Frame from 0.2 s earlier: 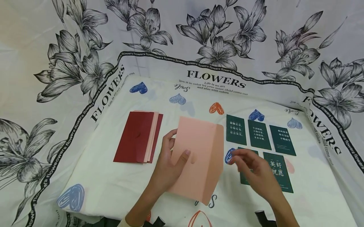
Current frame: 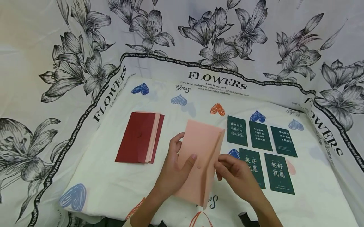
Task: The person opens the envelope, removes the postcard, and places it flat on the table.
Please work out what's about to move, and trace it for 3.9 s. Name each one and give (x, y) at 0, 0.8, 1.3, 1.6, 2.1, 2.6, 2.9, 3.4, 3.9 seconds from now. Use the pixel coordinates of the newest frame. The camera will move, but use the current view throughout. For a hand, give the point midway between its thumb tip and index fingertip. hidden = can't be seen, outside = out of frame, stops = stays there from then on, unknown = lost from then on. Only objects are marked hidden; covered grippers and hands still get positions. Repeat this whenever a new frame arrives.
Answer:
pink envelope: (198, 161) (199, 163) (200, 163) (201, 164) (197, 163) (188, 161) (153, 141) (134, 131) (134, 133)
left hand: (187, 145) (186, 151) (186, 152) (189, 152) (188, 153) (176, 145) (143, 127) (123, 115) (125, 120)
right hand: (212, 163) (209, 164) (210, 164) (208, 165) (205, 164) (198, 165) (205, 167) (212, 169) (214, 170)

